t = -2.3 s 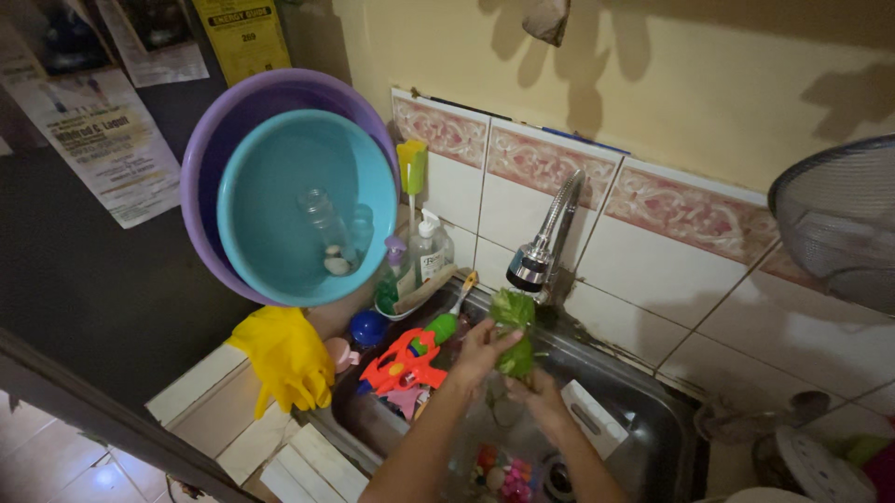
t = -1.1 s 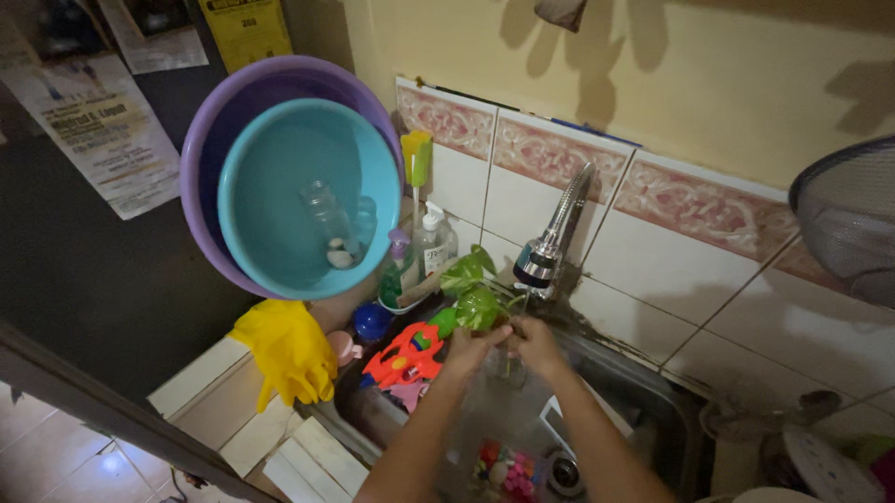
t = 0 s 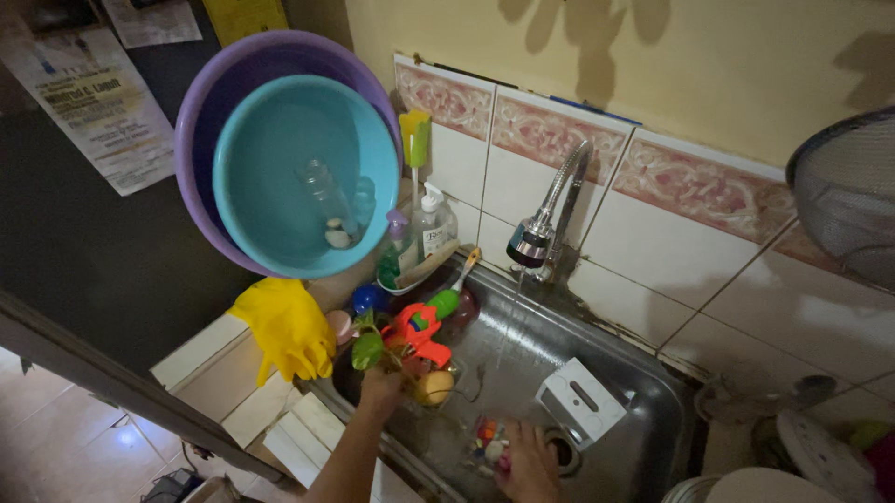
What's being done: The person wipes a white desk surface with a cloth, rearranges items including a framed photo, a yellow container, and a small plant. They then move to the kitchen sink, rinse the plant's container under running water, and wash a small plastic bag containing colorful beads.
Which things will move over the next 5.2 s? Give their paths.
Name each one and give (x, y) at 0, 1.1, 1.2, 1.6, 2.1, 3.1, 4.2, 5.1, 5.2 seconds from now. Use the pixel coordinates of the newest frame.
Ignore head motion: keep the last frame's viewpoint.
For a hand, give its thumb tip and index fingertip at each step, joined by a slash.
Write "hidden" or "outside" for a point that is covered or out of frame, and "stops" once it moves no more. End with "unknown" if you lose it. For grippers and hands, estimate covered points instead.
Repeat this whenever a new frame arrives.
green leafy plant cutting: (372, 349) (428, 359) stops
clear plastic container of colorful beads: (495, 447) (591, 432) (593, 424) (536, 352) (542, 347) (526, 327) (554, 336) (565, 333) (542, 340)
left hand: (411, 367)/(407, 363) (501, 440)/(498, 431) (512, 449)/(504, 438) (494, 330)/(523, 333) (507, 315)/(530, 323) (507, 306)/(520, 320) (548, 324)/(529, 303) (554, 307)/(557, 306) (513, 295)/(529, 296)
right hand: (499, 476)/(500, 419) (586, 463)/(622, 411) (586, 454)/(621, 403) (529, 372)/(564, 329) (593, 331)/(576, 329) (566, 327)/(546, 325) (580, 329)/(548, 331) (589, 331)/(565, 329) (579, 318)/(565, 322)

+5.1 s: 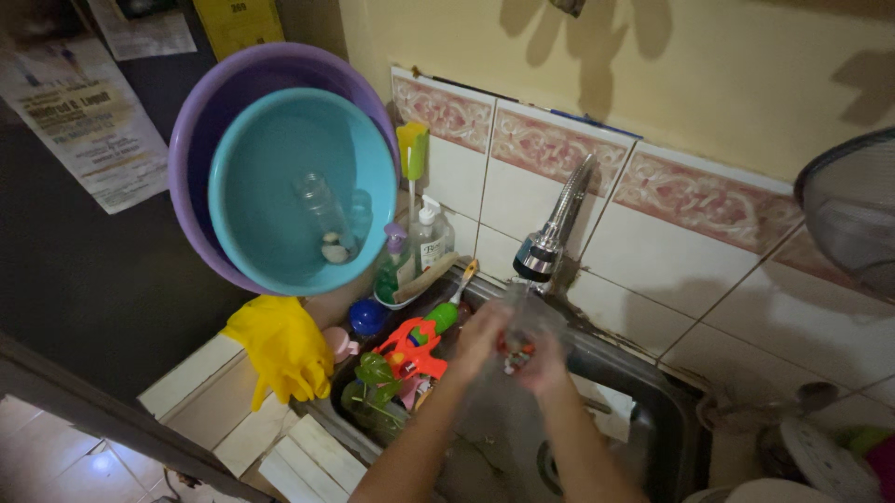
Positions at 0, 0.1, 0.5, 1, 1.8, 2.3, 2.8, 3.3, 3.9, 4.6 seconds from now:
clear plastic container of colorful beads: (520, 335) (499, 346) (467, 340) (456, 336) (483, 330) (480, 332) (481, 352) (482, 321) (459, 314) (454, 326)
left hand: (506, 312)/(510, 310) (465, 305)/(482, 303) (428, 339)/(469, 327) (419, 333)/(460, 323) (421, 336)/(462, 327) (426, 315)/(473, 331) (455, 323)/(481, 351) (486, 321)/(458, 296) (453, 312)/(426, 294) (437, 323)/(419, 315)
right hand: (543, 330)/(521, 331) (533, 318)/(520, 324) (504, 298)/(496, 284) (462, 331)/(478, 274) (495, 353)/(509, 297) (496, 344)/(514, 295) (491, 356)/(512, 313) (535, 321)/(515, 319) (564, 312)/(530, 309) (523, 317)/(508, 303)

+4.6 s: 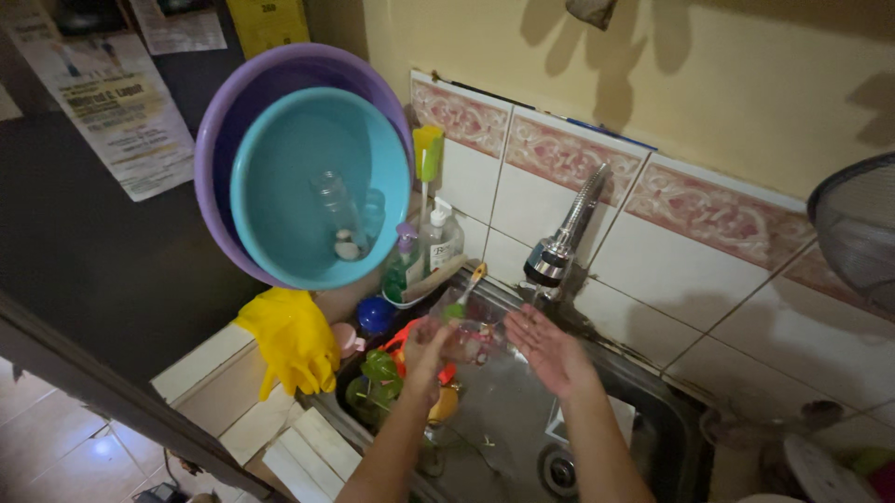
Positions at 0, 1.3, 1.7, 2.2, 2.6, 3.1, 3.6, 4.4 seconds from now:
clear plastic container of colorful beads: (468, 328) (434, 330) (439, 330) (449, 331) (458, 329) (478, 317) (491, 319) (496, 328)
left hand: (453, 325)/(434, 316) (415, 329)/(396, 319) (419, 327)/(401, 317) (434, 325)/(415, 313) (451, 325)/(427, 312) (474, 315)/(440, 296) (516, 347)/(474, 289) (506, 367)/(495, 310)
right hand: (538, 323)/(523, 309) (542, 318)/(503, 325) (527, 333)/(516, 343) (513, 347)/(508, 356) (516, 358)/(506, 363) (528, 315)/(513, 321) (531, 327)/(508, 323) (508, 326)/(497, 320)

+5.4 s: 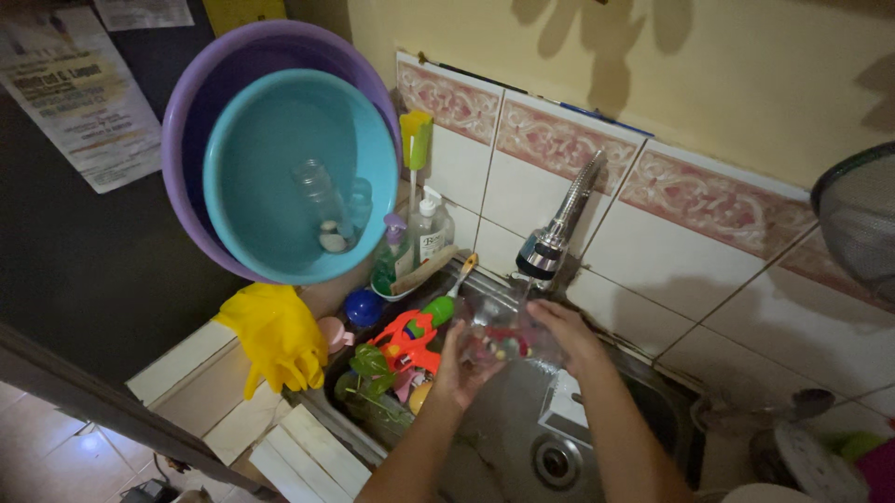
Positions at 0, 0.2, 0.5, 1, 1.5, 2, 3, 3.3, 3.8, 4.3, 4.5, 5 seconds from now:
clear plastic container of colorful beads: (503, 333) (505, 332) (532, 341) (549, 343) (542, 356) (568, 367) (516, 354) (520, 356) (499, 346) (480, 326) (485, 326) (520, 339)
left hand: (458, 321)/(476, 331) (471, 323)/(480, 322) (510, 321)/(503, 325) (545, 327)/(528, 320) (534, 335)/(532, 341) (567, 346)/(553, 345) (507, 338)/(504, 327) (500, 327)/(497, 330) (470, 306)/(462, 314) (456, 296)/(467, 307) (473, 304)/(473, 302) (512, 321)/(504, 318)
right hand: (531, 306)/(532, 304) (536, 312)/(537, 314) (563, 335)/(554, 337) (596, 340)/(579, 347) (549, 417)/(544, 393) (569, 471)/(569, 466) (568, 357)/(570, 363) (547, 343)/(539, 349) (528, 334)/(524, 341) (507, 315)/(500, 319) (514, 316)/(507, 316) (554, 332)/(536, 343)

